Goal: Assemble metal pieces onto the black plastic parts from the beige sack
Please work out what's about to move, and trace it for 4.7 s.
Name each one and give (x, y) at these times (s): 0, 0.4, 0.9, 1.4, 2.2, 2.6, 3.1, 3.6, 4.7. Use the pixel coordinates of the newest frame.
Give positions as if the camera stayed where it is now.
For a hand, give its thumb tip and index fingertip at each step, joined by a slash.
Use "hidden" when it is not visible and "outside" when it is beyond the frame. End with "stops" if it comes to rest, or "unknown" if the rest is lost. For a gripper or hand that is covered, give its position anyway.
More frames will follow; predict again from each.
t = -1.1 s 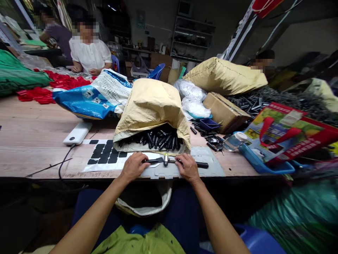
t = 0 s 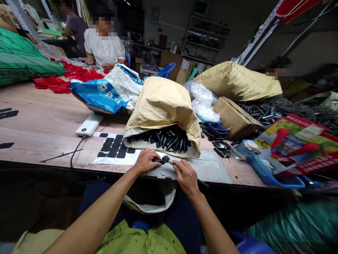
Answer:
small hammer with black handle: (182, 171) (179, 170) (190, 166) (190, 165) (191, 165) (190, 166) (188, 169) (183, 169) (189, 165)
black plastic handle part: hidden hidden hidden hidden hidden (158, 161) (158, 160) (158, 160) (158, 196)
left hand: (161, 164)/(161, 160) (161, 165)/(159, 161) (160, 164)/(160, 160) (150, 197)/(151, 194) (158, 140)/(154, 142) (158, 164)/(155, 161) (159, 164)/(158, 160) (159, 164)/(158, 160) (156, 192)/(156, 190)
right hand: (177, 164)/(173, 160) (171, 163)/(167, 159) (182, 162)/(179, 160) (182, 162)/(180, 160) (182, 163)/(180, 161) (182, 163)/(180, 161) (181, 162)/(177, 158) (174, 164)/(169, 159) (180, 162)/(178, 158)

